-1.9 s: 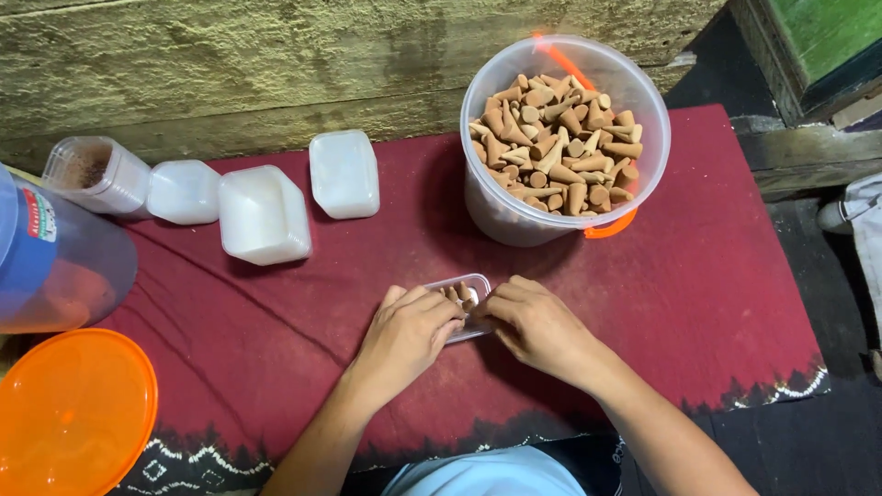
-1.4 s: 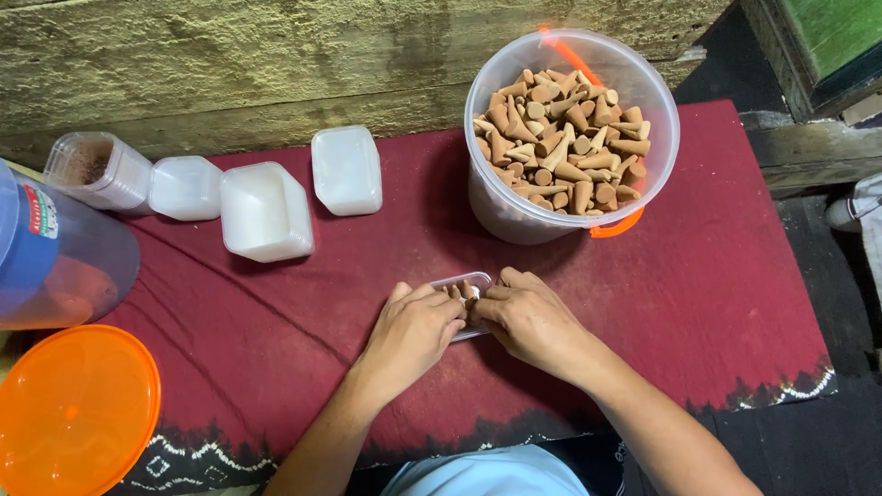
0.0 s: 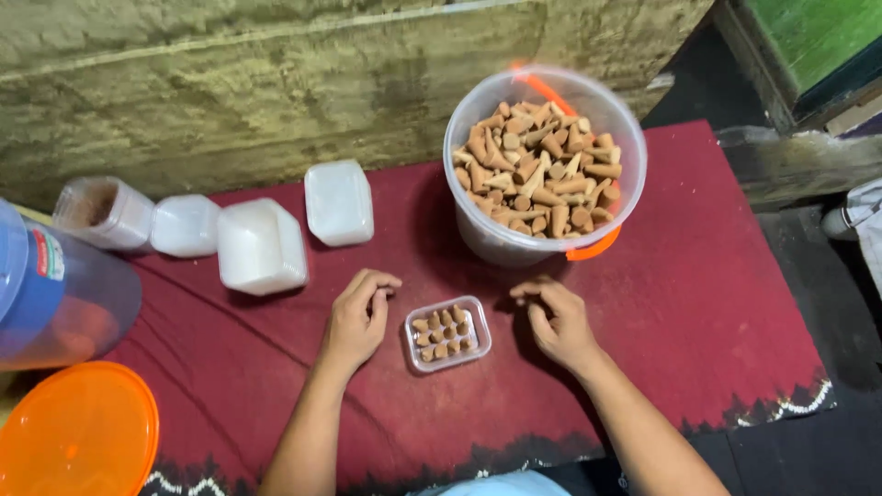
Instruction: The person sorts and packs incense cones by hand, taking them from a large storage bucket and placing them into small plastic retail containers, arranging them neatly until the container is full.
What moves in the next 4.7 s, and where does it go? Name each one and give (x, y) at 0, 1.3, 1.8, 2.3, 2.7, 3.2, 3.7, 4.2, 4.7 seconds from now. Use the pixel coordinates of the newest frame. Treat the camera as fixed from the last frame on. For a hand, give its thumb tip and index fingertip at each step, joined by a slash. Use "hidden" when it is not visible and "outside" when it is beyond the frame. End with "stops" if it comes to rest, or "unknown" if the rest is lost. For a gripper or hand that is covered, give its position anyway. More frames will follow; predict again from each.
tan incense cone: hidden hidden (521, 91) (521, 91) (510, 92) (483, 84) (450, 301) (471, 304) (471, 306)
tan incense cone: hidden hidden hidden hidden (591, 128) (588, 136) (493, 326) (489, 319) (489, 319)
left hand: (382, 292)/(402, 287) (546, 192)/(546, 180) (517, 105)/(508, 89) (516, 107)/(520, 85) (513, 107)/(521, 88) (480, 100)/(485, 76) (445, 311)/(463, 290) (470, 314)/(469, 306) (463, 315)/(466, 306)
right hand: (533, 301)/(514, 292) (607, 121)/(603, 120) (595, 127)/(605, 124) (599, 140)/(601, 140) (597, 128)/(593, 108) (606, 143)/(596, 119) (498, 334)/(489, 319) (494, 326)/(490, 311) (492, 328)/(486, 316)

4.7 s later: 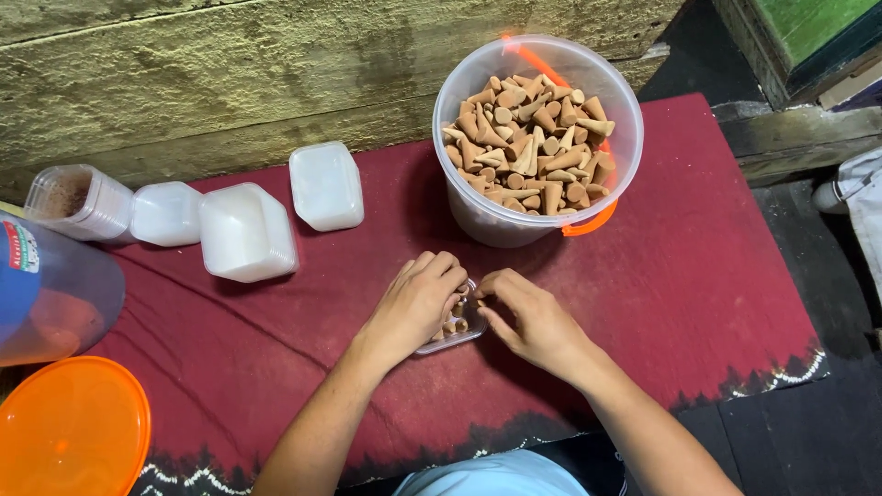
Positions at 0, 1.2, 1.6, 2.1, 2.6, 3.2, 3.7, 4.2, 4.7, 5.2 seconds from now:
light tan incense cone: hidden hidden hidden hidden hidden hidden hidden (581, 111) (592, 105) (600, 98)
left hand: (455, 298)/(457, 289) (450, 298)/(451, 292) (445, 296)/(449, 288) (449, 297)/(447, 292) (450, 296)/(447, 292) (408, 269)/(390, 286) (470, 169)/(468, 166) (517, 144)/(511, 130) (520, 167)/(527, 140) (516, 111)/(545, 56)
right hand: (484, 311)/(478, 299) (469, 313)/(471, 306) (474, 311)/(474, 303) (476, 307)/(474, 302) (476, 313)/(473, 300) (525, 318)/(537, 313) (581, 179)/(580, 159) (578, 133)/(590, 104) (584, 123)/(603, 97) (603, 116)/(618, 96)

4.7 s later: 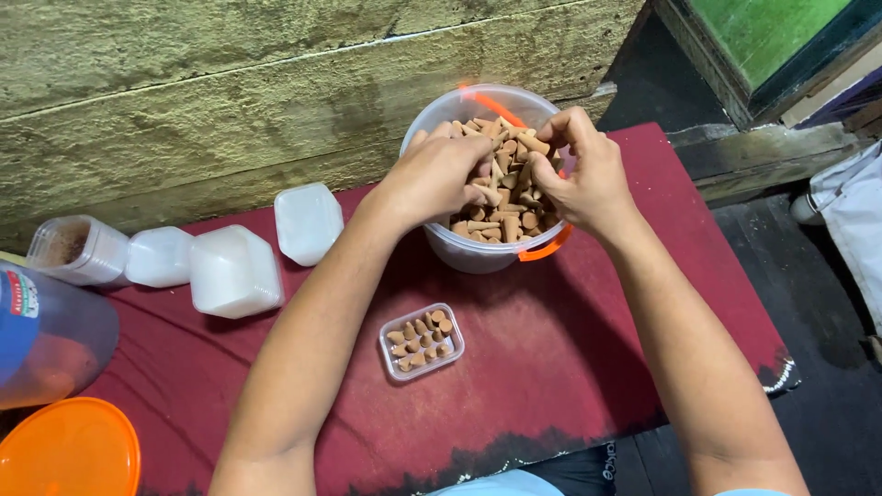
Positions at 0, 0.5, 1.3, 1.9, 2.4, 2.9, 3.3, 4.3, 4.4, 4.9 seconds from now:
light tan incense cone: (533, 143) (537, 137) (552, 129) (550, 132) (545, 135) (543, 140) (481, 312) (447, 348) stops
brown incense cone: hidden hidden hidden hidden (484, 161) (392, 229) (393, 316) hidden hidden hidden
left hand: (475, 201)/(479, 176) (465, 152)/(485, 104) (510, 178)/(508, 178) (503, 194)/(511, 192) (479, 172)/(481, 149) (388, 239)/(392, 217) (397, 328)/(400, 306) (439, 350)/(436, 347) (439, 349)/(438, 347) (426, 352)/(438, 347)
right hand: (528, 159)/(541, 135) (542, 152)/(552, 135) (551, 142)/(564, 125) (548, 144)/(561, 127) (545, 146)/(560, 129) (545, 152)/(546, 130) (491, 314)/(484, 295) (451, 361)/(452, 351) stops

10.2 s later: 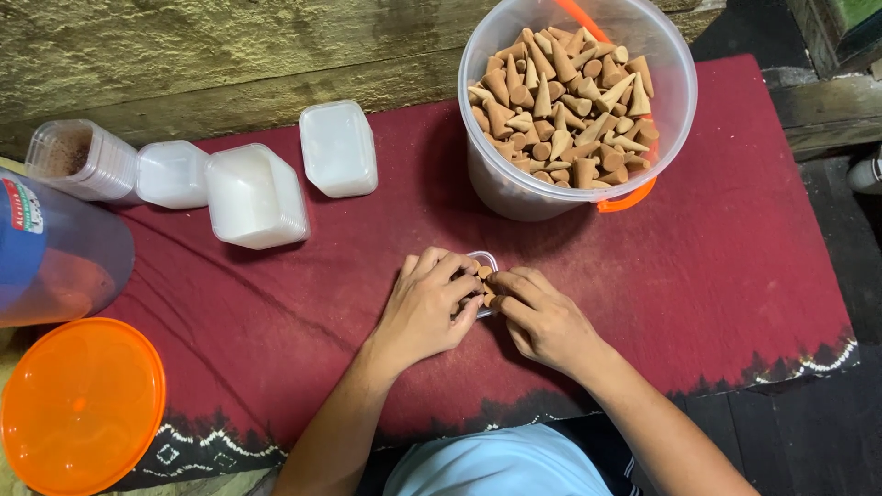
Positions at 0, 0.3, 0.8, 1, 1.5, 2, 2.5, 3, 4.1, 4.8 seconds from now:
reddish tan incense cone: hidden hidden hidden hidden hidden hidden hidden hidden (408, 279) (429, 285)
reddish tan incense cone: hidden hidden hidden hidden hidden hidden hidden (609, 49) (460, 274) (448, 278)
left hand: (477, 302)/(474, 298) (478, 304)/(474, 298) (477, 307)/(475, 297) (475, 301)/(476, 293) (445, 275)/(434, 287) (476, 143)/(472, 140) (522, 67)/(536, 61) (546, 53)/(553, 51) (413, 299)/(410, 270) (426, 299)/(430, 287)
right hand: (509, 304)/(497, 305) (508, 305)/(498, 306) (509, 305)/(497, 304) (514, 305)/(496, 300) (552, 300)/(541, 291) (614, 68)/(603, 41) (623, 55)/(637, 41) (608, 64)/(625, 51) (474, 289)/(450, 264) (451, 289)/(448, 283)

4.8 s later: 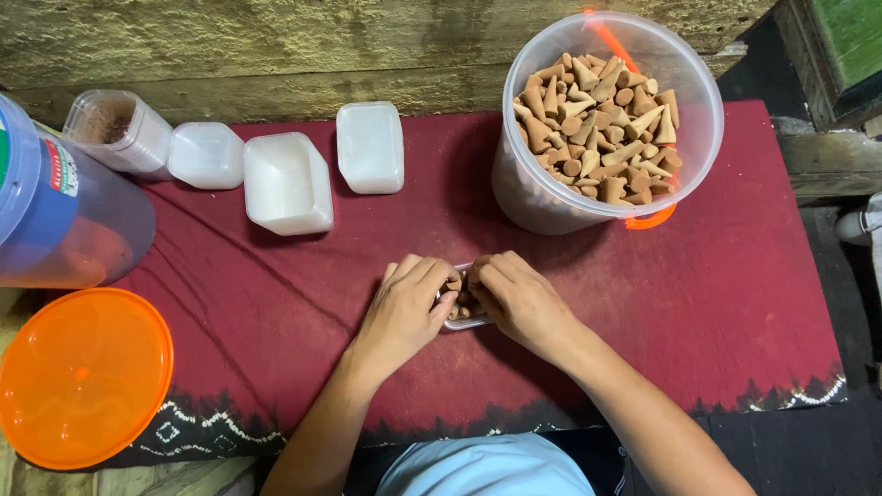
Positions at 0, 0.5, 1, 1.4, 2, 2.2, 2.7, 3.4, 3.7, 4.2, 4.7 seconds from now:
tan incense cone: hidden hidden hidden hidden hidden hidden hidden (515, 149) (459, 267) (466, 281) (465, 282)
brown incense cone: hidden hidden hidden hidden hidden hidden (644, 74) (663, 149) (539, 287) (489, 283) (486, 284)
left hand: (450, 297)/(455, 286) (452, 300)/(452, 291) (454, 291)/(452, 291) (437, 275)/(439, 278) (563, 146)/(566, 138) (605, 132)/(602, 109) (589, 99)/(607, 87) (506, 155)/(516, 130) (452, 273)/(465, 248) (463, 284)/(470, 274) (462, 285)/(468, 273)
right hand: (474, 290)/(474, 283) (469, 290)/(477, 288) (468, 289)/(476, 289) (490, 289)/(490, 281) (670, 129)/(668, 107) (660, 95)/(648, 83) (652, 106)/(649, 79) (671, 166)/(653, 154) (539, 297)/(529, 277) (486, 285)/(487, 274) (485, 292)/(492, 289)

